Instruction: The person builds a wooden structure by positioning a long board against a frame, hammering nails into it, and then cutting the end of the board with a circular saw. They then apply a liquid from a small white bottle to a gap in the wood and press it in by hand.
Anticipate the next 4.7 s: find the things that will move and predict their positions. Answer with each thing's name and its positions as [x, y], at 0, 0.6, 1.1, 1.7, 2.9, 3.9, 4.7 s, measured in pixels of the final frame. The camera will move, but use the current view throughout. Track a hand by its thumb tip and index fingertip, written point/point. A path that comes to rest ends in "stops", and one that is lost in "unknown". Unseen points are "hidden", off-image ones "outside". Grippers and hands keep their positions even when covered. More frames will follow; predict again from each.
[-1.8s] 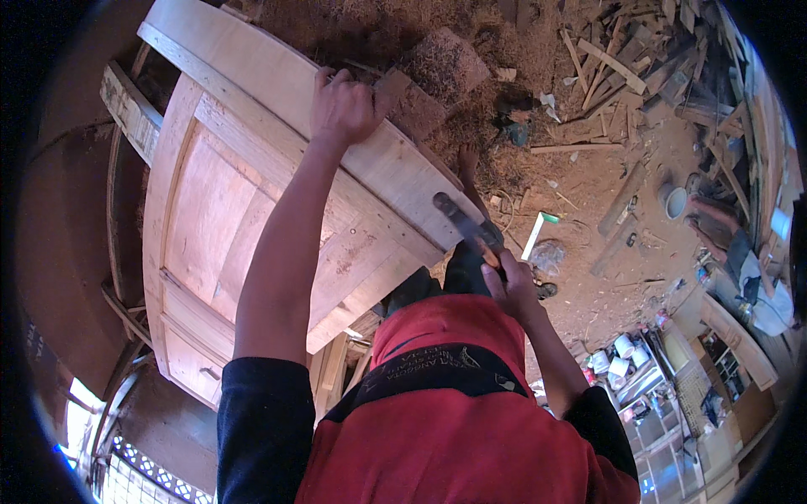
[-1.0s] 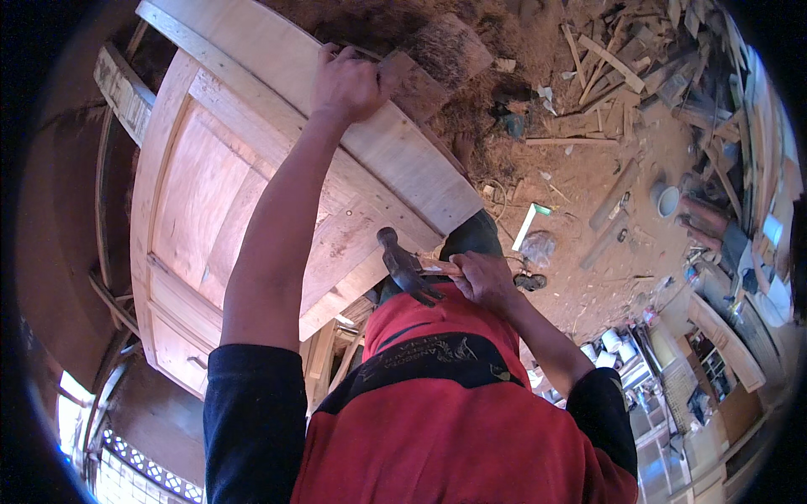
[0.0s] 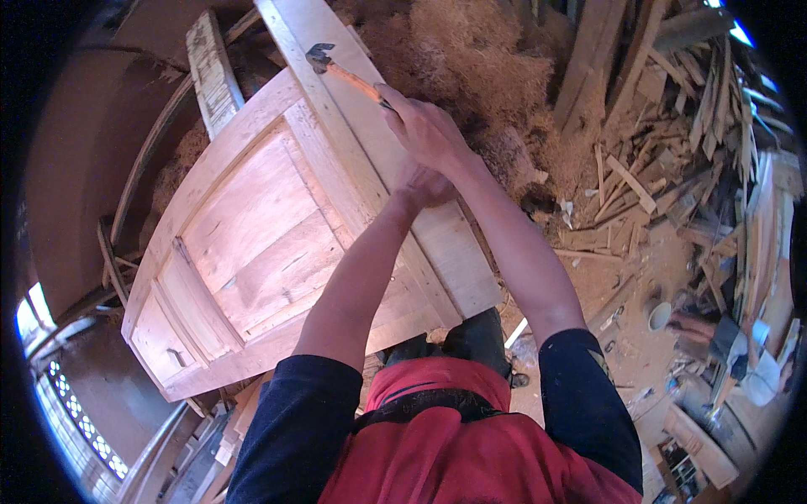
claw hammer with orange and black handle: [359, 84] [348, 91] [275, 241] stops
blue circular saw: [534, 224] [534, 224] [534, 224] [534, 224] [578, 331] [392, 190] [386, 185]
long wooden guide board with crosspiece: [378, 145] [381, 138] [370, 126] stops
left hand: [461, 177]/[457, 152] [469, 182]/[467, 158] [453, 171]/[433, 170] [434, 176]/[416, 175] [437, 170]/[435, 154] [350, 372]/[343, 357] [384, 199]/[386, 206]
right hand: [391, 115]/[385, 87] [369, 110]/[362, 85] [261, 217]/[271, 210] [517, 248]/[518, 244] [579, 341]/[589, 333] [355, 240]/[375, 182] [465, 222]/[446, 253]

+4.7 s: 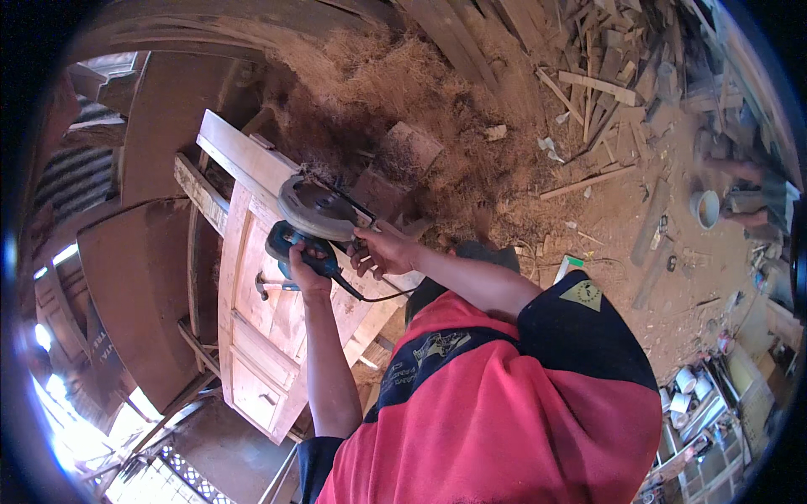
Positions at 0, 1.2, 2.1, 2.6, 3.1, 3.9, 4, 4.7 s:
blue circular saw: [313, 227] [315, 239] [319, 225] [324, 221] [325, 214] [319, 224] [321, 226] [424, 266]
left hand: [302, 239]/[307, 243] [303, 240]/[306, 243] [311, 241]/[318, 245] [318, 238]/[324, 242] [329, 231]/[326, 228] [335, 250]/[324, 245] [340, 262]/[324, 257] [384, 337]/[345, 307]
right hand: [356, 228]/[356, 254] [364, 248]/[368, 242] [359, 245]/[378, 233] [370, 242]/[386, 235] [381, 229]/[393, 229] [363, 236]/[369, 211] [354, 245]/[356, 218] [424, 283]/[431, 271]

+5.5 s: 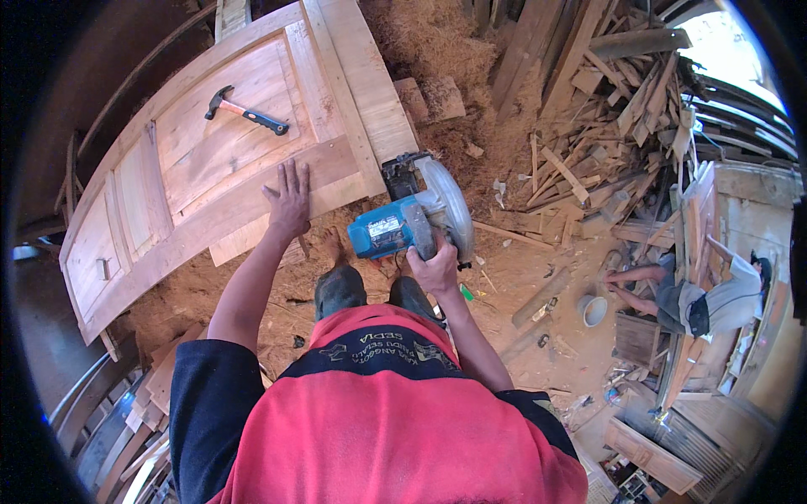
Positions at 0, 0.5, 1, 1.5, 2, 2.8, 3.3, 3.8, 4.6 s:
blue circular saw: [416, 217] [413, 210] [412, 206] [408, 194] [402, 179] [397, 168] [394, 162] [389, 151] [396, 138]
right hand: [411, 246]/[419, 229] [410, 244]/[416, 223] [407, 239]/[415, 222] [403, 227]/[408, 210] [396, 210]/[402, 193] [392, 197]/[397, 179] [388, 189]/[393, 172] [380, 178]/[382, 158] [400, 160]/[401, 145]

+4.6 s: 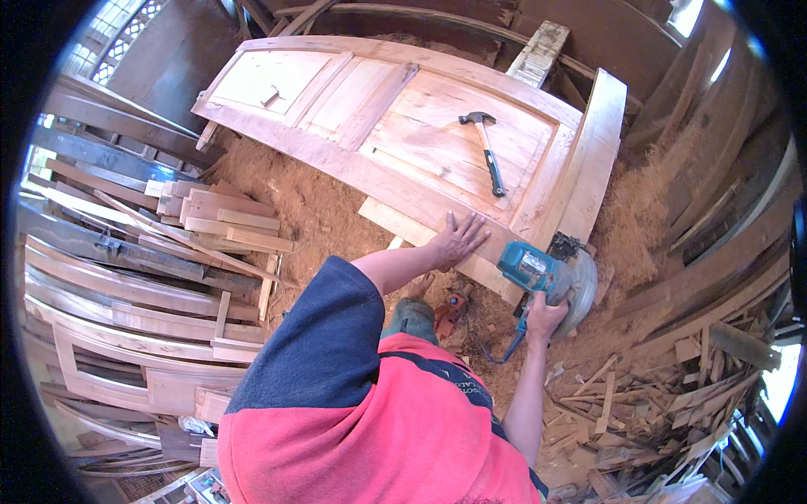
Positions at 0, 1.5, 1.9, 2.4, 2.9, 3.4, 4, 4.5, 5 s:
blue circular saw: [552, 276] [582, 212] [588, 199] [594, 181] [600, 161] [604, 147] [605, 141] [605, 135] [607, 130]
left hand: [461, 260]/[491, 232] [517, 228]/[516, 211] stops
right hand: [541, 292]/[550, 283] [571, 220]/[575, 216] [579, 203]/[583, 201] [589, 182]/[590, 182] [596, 157]/[596, 162] [601, 141]/[598, 148] [602, 134]/[603, 139] [604, 128]/[601, 135] [605, 122]/[604, 129]

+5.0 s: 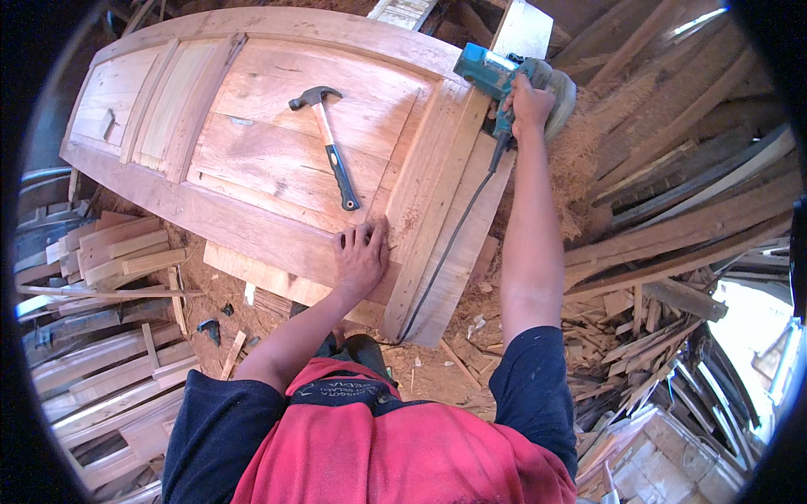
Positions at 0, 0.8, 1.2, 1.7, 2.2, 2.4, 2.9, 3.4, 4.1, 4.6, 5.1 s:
blue circular saw: [518, 86] [519, 69] [520, 54] [548, 303] outside outside [442, 437] [482, 342] [460, 325] stops
left hand: [384, 242]/[382, 216] [380, 245]/[378, 219] [380, 242]/[379, 218] [378, 231]/[377, 209] [393, 225]/[388, 204] [391, 223]/[388, 204] [373, 214]/[369, 195] [284, 180]/[281, 154] [356, 222]/[350, 198] [385, 230]/[379, 206] [313, 297]/[330, 266]
right hand: [517, 74]/[514, 83] [518, 54]/[516, 62] [522, 37]/[527, 48] [509, 327]/[533, 312] outside outside [423, 428]/[441, 434] [462, 335]/[469, 326] [349, 338]/[352, 332] [374, 320]/[366, 303] [409, 313]/[400, 293]

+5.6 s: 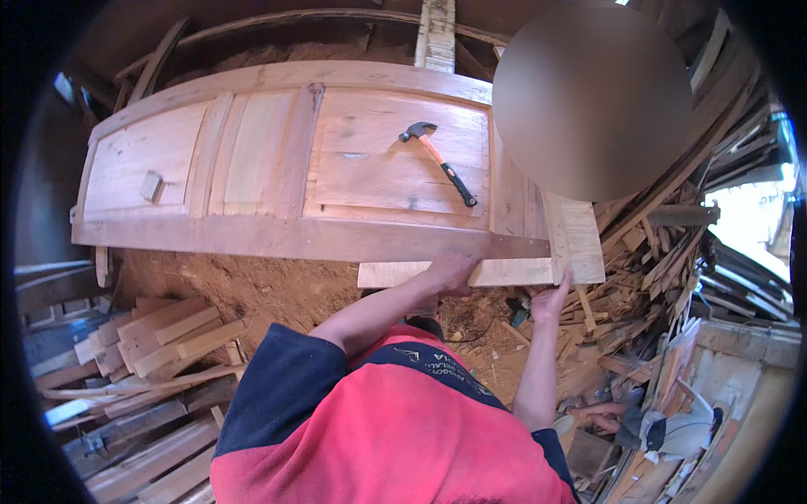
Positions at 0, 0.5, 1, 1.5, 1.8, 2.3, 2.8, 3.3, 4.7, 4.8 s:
long wooden guide board with crosspiece: [567, 220] [484, 271] [310, 180] [328, 136] [295, 128] [227, 88] [227, 88] hidden hidden hidden
left hand: [467, 292]/[476, 259] [351, 352]/[360, 320] [248, 316]/[245, 280] [169, 321]/[168, 311] [161, 318]/[169, 316] [106, 277]/[111, 277] [99, 228]/[98, 226] [103, 207]/[97, 202] [103, 219]/[97, 210] [103, 219]/[97, 211]
right hand: [564, 267]/[555, 262] [451, 357]/[467, 335] [350, 295]/[351, 274] [343, 254]/[343, 247] [298, 242]/[322, 255] [184, 164]/[191, 156] [145, 164]/[151, 156] [123, 139]/[127, 133] [110, 146]/[117, 138] [110, 146]/[117, 138]

